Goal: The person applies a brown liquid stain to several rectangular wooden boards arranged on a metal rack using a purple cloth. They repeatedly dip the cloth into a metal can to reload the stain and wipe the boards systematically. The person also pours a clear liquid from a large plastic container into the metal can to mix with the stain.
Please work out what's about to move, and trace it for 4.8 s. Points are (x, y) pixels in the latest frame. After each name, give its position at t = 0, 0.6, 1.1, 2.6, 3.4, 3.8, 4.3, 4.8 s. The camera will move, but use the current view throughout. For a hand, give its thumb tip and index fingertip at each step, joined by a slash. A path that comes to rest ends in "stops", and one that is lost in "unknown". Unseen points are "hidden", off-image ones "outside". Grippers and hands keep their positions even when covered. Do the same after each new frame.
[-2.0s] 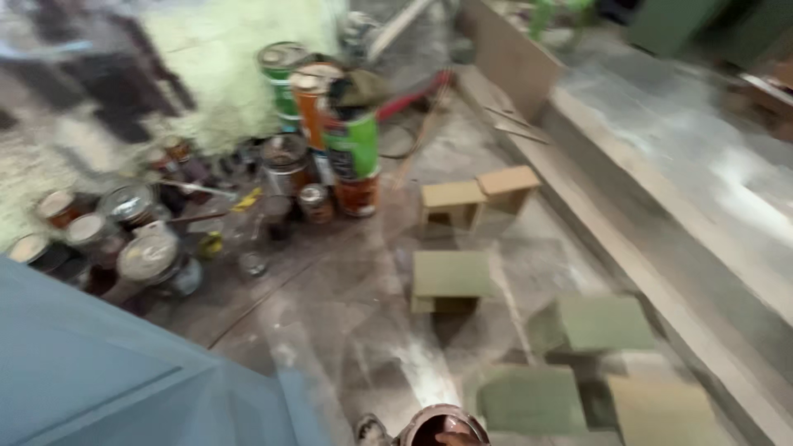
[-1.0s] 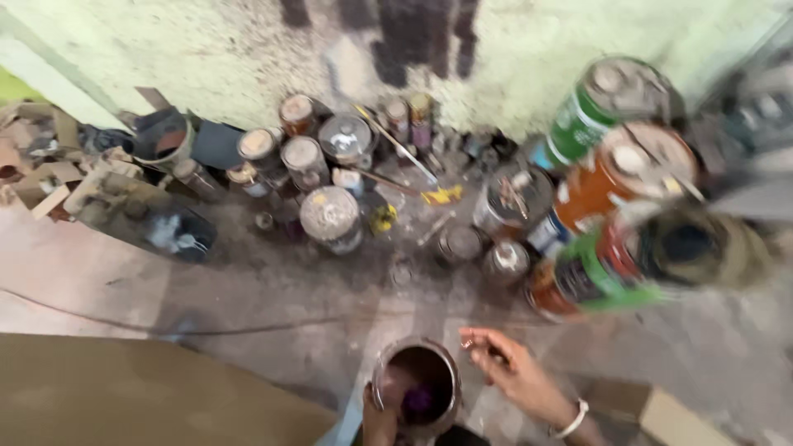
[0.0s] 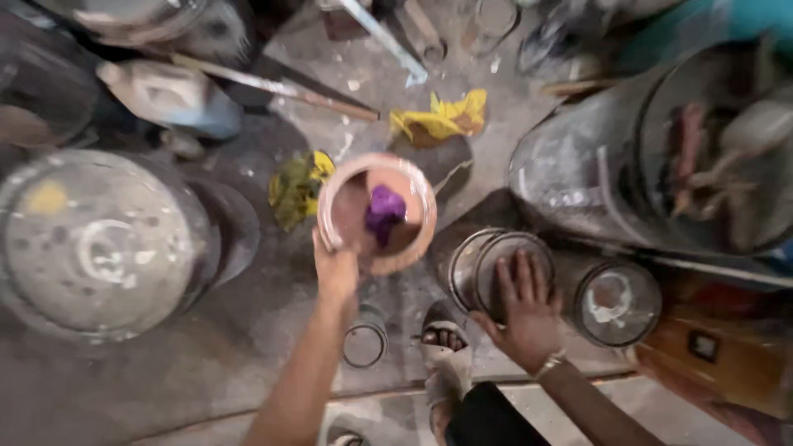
small metal stain can with purple cloth inside: (377, 214) (374, 194) (371, 200) stops
round metal lid: (513, 275) (501, 264) (373, 188) (369, 197) (369, 194) (361, 202) (321, 271) (296, 325)
large metal can with dark interior: (483, 273) (483, 273) (483, 273) (493, 303) (487, 266) (495, 267) (490, 244) (489, 195)
left hand: (354, 243)/(336, 215) (353, 196)/(344, 183) (322, 180)/(328, 181) (501, 282)/(504, 271) (418, 220)/(395, 132) (409, 227)/(390, 143) (345, 239)/(303, 181) (295, 288)/(280, 245)
right hand: (475, 312)/(503, 257) (520, 288)/(528, 250) (376, 239)/(364, 204) (552, 396)/(548, 364) (508, 341)/(505, 329) (521, 344)/(503, 319) (477, 304)/(458, 276) (396, 245)/(416, 218)

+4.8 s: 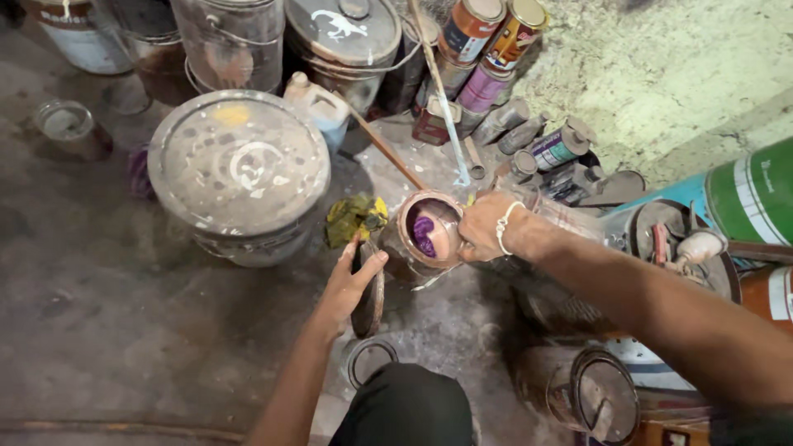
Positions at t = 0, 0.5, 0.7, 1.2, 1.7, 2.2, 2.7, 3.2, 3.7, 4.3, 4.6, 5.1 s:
round metal lid: (368, 290) (378, 294) (391, 291) (401, 280) (440, 223) (410, 241) hidden hidden hidden hidden hidden hidden
large metal can with dark interior: (545, 229) (537, 201) (533, 214) (543, 238) (557, 269) (483, 252) (102, 154) outside outside outside outside outside
left hand: (382, 256)/(361, 234) (385, 257)/(383, 245) (391, 244)/(391, 232) (427, 247)/(397, 227) (484, 255)/(468, 193) (369, 226)/(360, 201) (70, 172)/(87, 135) outside outside outside outside outside
right hand: (465, 252)/(483, 238) (458, 244)/(463, 234) (446, 247)/(448, 240) (475, 273)/(487, 260) (556, 340)/(561, 326) (469, 304)/(474, 275) (122, 282)/(123, 236) outside outside outside outside outside

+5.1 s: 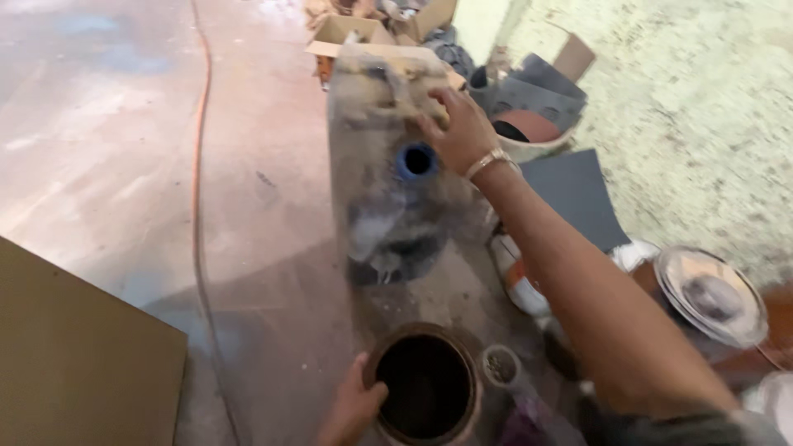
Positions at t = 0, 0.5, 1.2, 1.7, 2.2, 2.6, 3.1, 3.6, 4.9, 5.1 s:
large metal can with dark interior: (423, 385) (436, 383) outside outside outside outside outside outside outside outside
large plastic jerrycan with blue spout: (396, 167) (404, 159) (434, 269) (433, 310) (435, 323) (434, 329) (437, 340) (439, 335) (448, 324) (442, 342)
left hand: (382, 380)/(362, 358) (387, 390)/(373, 367) outside/(400, 439) outside outside outside outside outside outside outside
right hand: (424, 121)/(436, 98) (412, 103)/(417, 92) (435, 298)/(449, 275) outside outside outside outside outside outside outside

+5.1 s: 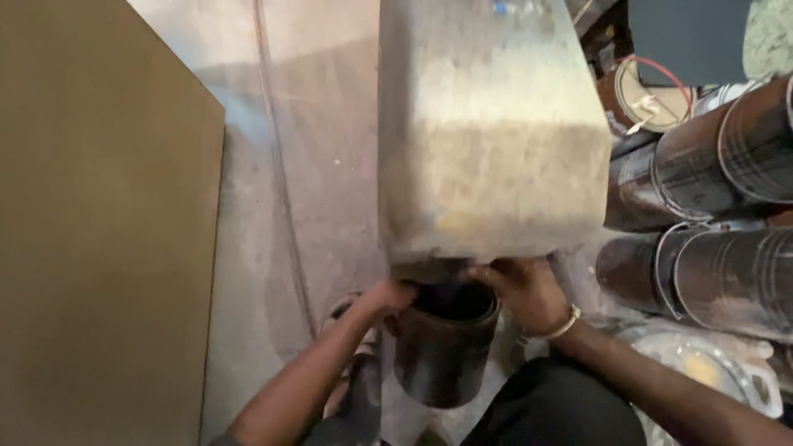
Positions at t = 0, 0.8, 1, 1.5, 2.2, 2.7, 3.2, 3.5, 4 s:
large metal can with dark interior: (446, 339) (459, 244) (456, 200) (396, 221) (397, 238) (390, 246) (298, 287) (261, 314) (372, 373)
large plastic jerrycan with blue spout: (491, 136) (496, 46) outside outside outside stops
left hand: (418, 286)/(423, 277) (417, 227)/(412, 198) (412, 197)/(395, 167) (360, 215)/(352, 190) (366, 237)/(349, 215) (348, 247)/(331, 220) (245, 312)/(237, 277) (201, 330)/(174, 289) (329, 345)/(343, 291)
right hand: (478, 267)/(476, 263) (521, 13)/outside outside outside outside outside outside (492, 17)/(520, 28) (412, 331)/(421, 304)

